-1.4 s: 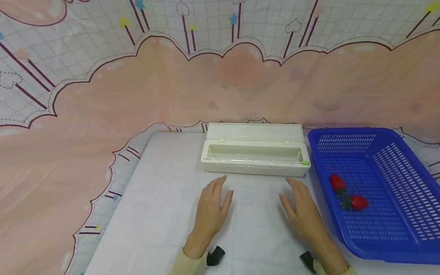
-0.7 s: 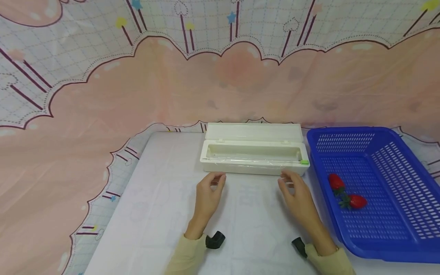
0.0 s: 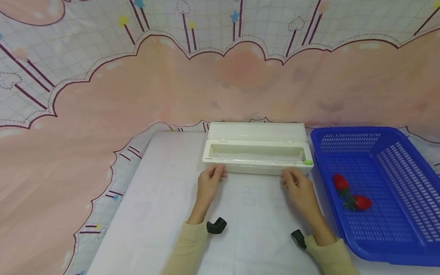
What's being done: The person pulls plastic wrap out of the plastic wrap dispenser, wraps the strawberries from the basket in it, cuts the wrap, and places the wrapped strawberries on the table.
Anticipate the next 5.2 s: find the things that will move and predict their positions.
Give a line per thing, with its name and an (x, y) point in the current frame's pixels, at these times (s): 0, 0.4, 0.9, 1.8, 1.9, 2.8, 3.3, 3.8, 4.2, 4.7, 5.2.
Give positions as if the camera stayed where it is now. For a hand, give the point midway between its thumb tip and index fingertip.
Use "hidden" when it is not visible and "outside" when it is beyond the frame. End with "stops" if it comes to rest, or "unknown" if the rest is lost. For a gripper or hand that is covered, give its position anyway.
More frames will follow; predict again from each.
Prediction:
clear plastic wrap sheet: (255, 163) (254, 162) (254, 161) (255, 164) (255, 164) (255, 167) (254, 169) stops
left hand: (220, 167) (218, 163) (217, 164) (217, 168) (216, 169) (213, 174) (213, 177) (212, 182) (212, 184) (214, 183) (216, 183)
right hand: (278, 172) (280, 166) (282, 167) (282, 170) (282, 170) (284, 176) (285, 181) (287, 186) (289, 189) (287, 187) (284, 175)

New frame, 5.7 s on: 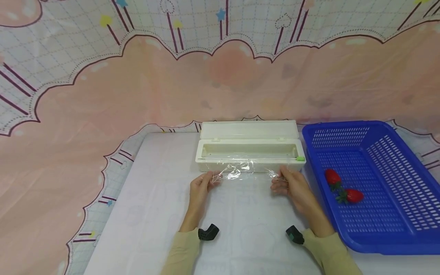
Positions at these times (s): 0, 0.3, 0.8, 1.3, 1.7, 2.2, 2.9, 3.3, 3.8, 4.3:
clear plastic wrap sheet: (246, 170) (247, 172) (246, 176) (246, 178) (247, 181) (248, 181) (248, 181) (248, 179) (248, 180) (248, 183)
left hand: (208, 179) (207, 182) (202, 188) (202, 195) (203, 196) (205, 197) (204, 198) (204, 197) (203, 197) (203, 203)
right hand: (275, 171) (278, 174) (280, 178) (282, 183) (278, 188) (277, 191) (279, 189) (281, 187) (281, 186) (282, 195)

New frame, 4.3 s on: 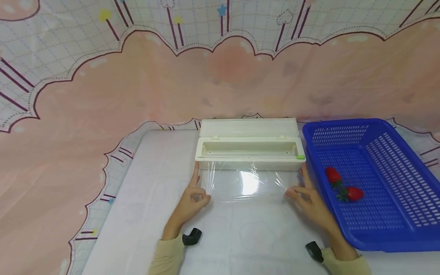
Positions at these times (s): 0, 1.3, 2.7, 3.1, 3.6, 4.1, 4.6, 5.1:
right hand: (281, 193) (278, 191) (307, 175) (319, 171) (328, 173) stops

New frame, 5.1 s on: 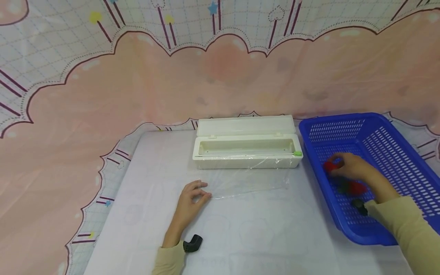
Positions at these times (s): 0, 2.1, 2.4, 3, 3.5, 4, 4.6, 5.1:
clear plastic wrap sheet: (247, 180) (236, 176) (237, 177) (233, 176) (232, 176) (232, 175) (235, 176) (240, 178)
red strawberry with green leaves: (332, 167) (281, 159) (268, 168) (246, 179) (245, 180) (246, 179) (244, 186) (245, 201)
right hand: (324, 168) (274, 161) (261, 169) (241, 180) (241, 180) (248, 180) (242, 187) (242, 203)

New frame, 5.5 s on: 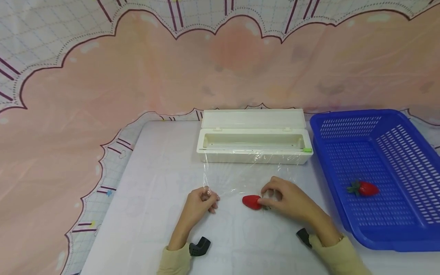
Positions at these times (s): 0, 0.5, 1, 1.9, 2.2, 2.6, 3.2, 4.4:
right hand: (258, 197) (288, 170) (287, 177) (291, 174) (291, 176) (293, 179) (293, 181) (286, 183)

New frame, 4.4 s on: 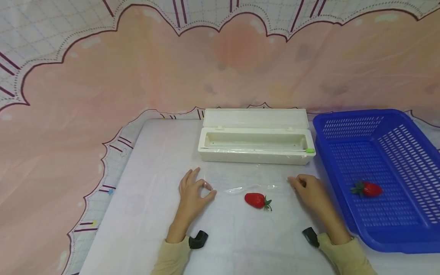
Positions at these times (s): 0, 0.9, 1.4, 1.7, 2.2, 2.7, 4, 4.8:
red strawberry with green leaves: (256, 200) (255, 199) (259, 207) (263, 214) (251, 186) stops
left hand: (208, 192) (208, 192) (208, 193) (208, 193) (208, 193) (208, 193) (206, 188) (232, 189)
right hand: (289, 183) (249, 202) (254, 208) (257, 214) (247, 188) (247, 187) stops

